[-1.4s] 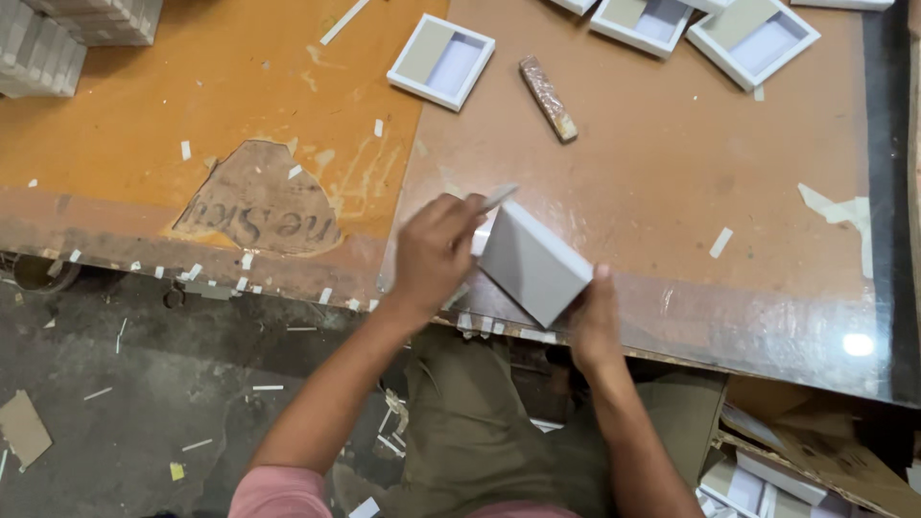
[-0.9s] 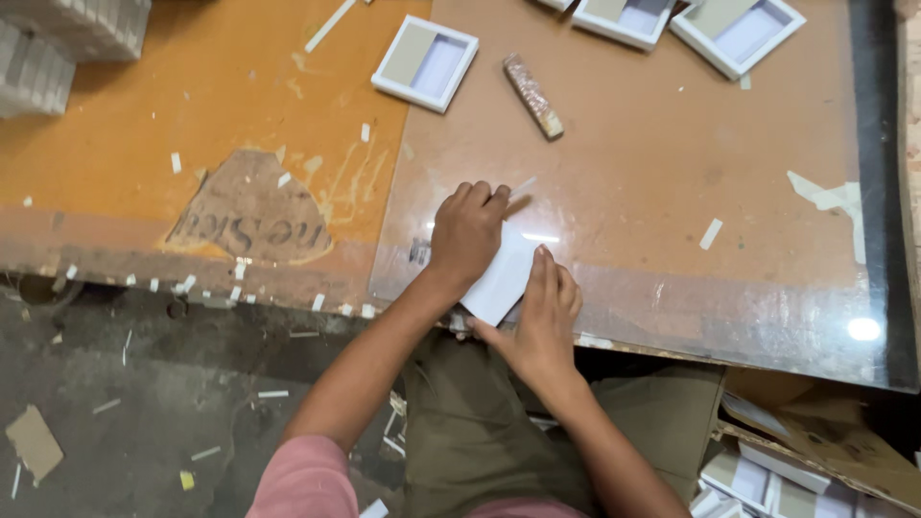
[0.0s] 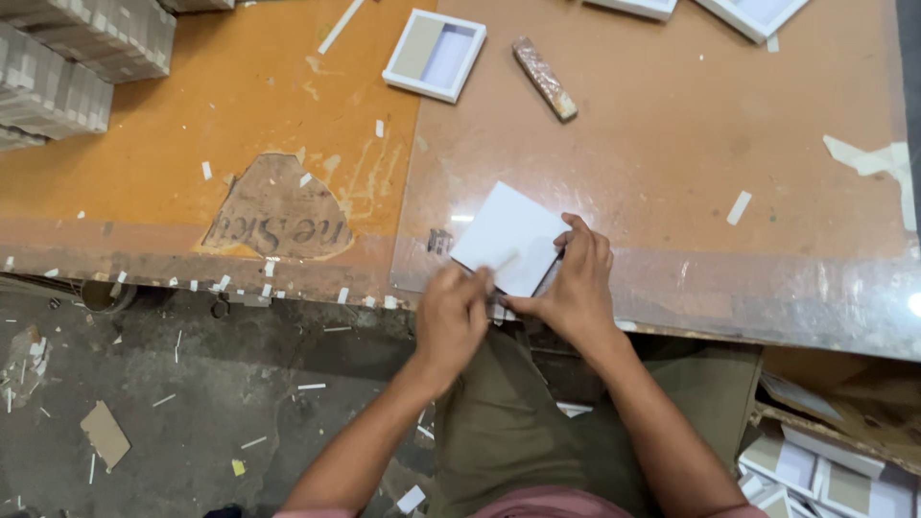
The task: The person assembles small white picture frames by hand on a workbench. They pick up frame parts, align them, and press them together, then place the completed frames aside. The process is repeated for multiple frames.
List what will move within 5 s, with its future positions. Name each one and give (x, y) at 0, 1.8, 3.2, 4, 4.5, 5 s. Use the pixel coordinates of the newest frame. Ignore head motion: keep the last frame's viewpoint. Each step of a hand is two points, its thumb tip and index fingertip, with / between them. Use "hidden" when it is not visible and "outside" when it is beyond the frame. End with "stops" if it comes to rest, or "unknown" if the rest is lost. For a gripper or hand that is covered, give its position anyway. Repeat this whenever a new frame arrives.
white square frame: (435, 55) (450, 145) (499, 257) (485, 245) (472, 236) (479, 238)
flat pale pressing stick: (486, 276) (463, 212) hidden (528, 269) (507, 269) (403, 158)
left hand: (484, 277)/(491, 269) (471, 203)/(459, 182) (493, 270)/(514, 241) (543, 283)/(527, 249) (500, 282)/(504, 251) (417, 165)/(417, 157)
right hand: (509, 296)/(571, 213) (723, 386)/(783, 356) (551, 287)/(529, 284) (506, 297)/(524, 253) (497, 273)/(504, 233) (498, 270)/(498, 230)

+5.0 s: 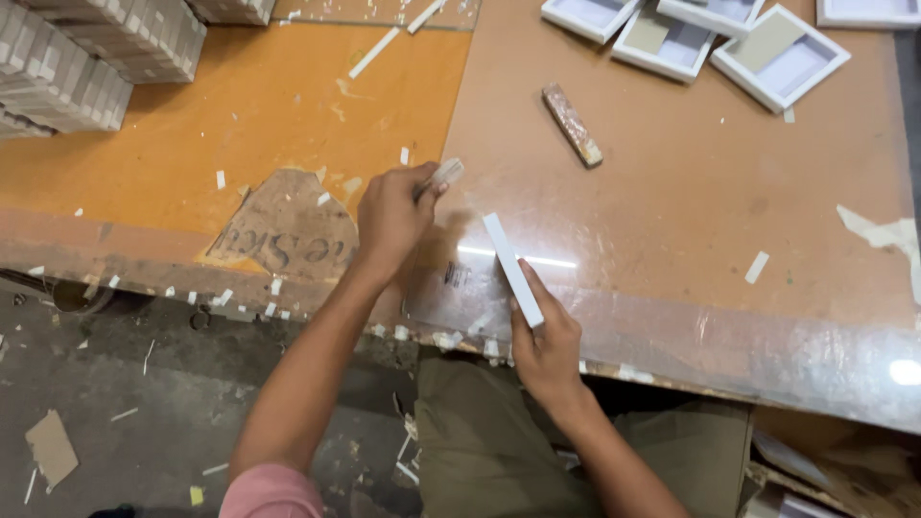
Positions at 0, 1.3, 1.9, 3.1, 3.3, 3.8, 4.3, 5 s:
white square frame: (512, 270) (533, 259) (495, 275) (524, 270) (521, 273) (505, 270) (579, 208) (556, 223)
flat pale pressing stick: (435, 181) (466, 204) (529, 316) (491, 251) (502, 269) (511, 335) (495, 216) hidden
left hand: (449, 189)/(448, 182) (498, 206)/(491, 174) (523, 333)/(512, 307) (504, 269)/(510, 262) (539, 283)/(550, 271) (500, 337)/(509, 332) (497, 216)/(494, 209) (608, 238)/(603, 232)
right hand: (520, 303)/(525, 263) (527, 284)/(536, 244) (524, 338)/(509, 281) (519, 337)/(584, 240) (518, 336)/(582, 237) (516, 324)/(544, 248) (603, 225)/(600, 267) (574, 260)/(636, 188)

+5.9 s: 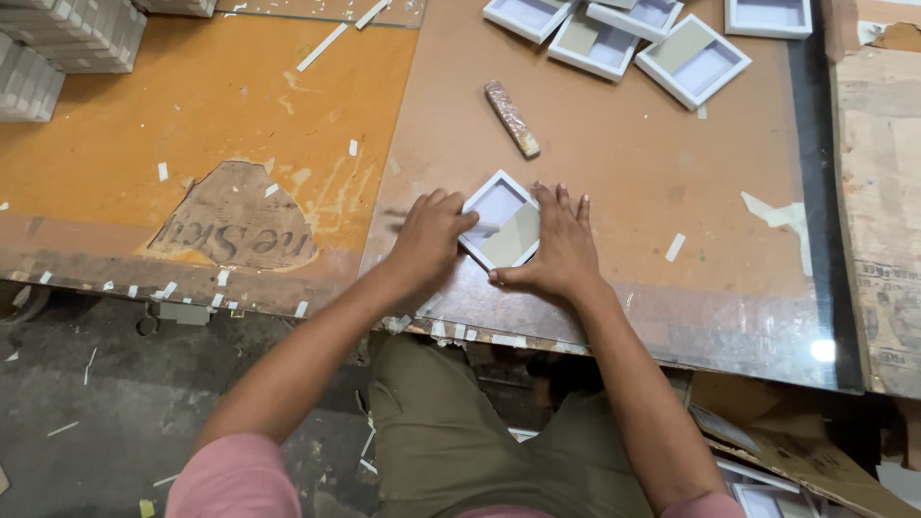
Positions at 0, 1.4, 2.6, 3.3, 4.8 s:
white square frame: (501, 223) (489, 239) hidden hidden hidden
white square frame: (692, 60) (692, 60) (680, 65) (538, 273) (545, 285)
flat pale pressing stick: (439, 222) (382, 279) (372, 293) (551, 281) (451, 176)
left hand: (464, 228)/(474, 217) (378, 252)/(376, 257) (370, 272)/(367, 258) (520, 291)/(550, 250) (462, 181)/(456, 175)
right hand: (493, 279)/(542, 187) (481, 290)/(509, 254) (636, 145)/(653, 137) (584, 280)/(551, 271) (512, 291)/(524, 253)

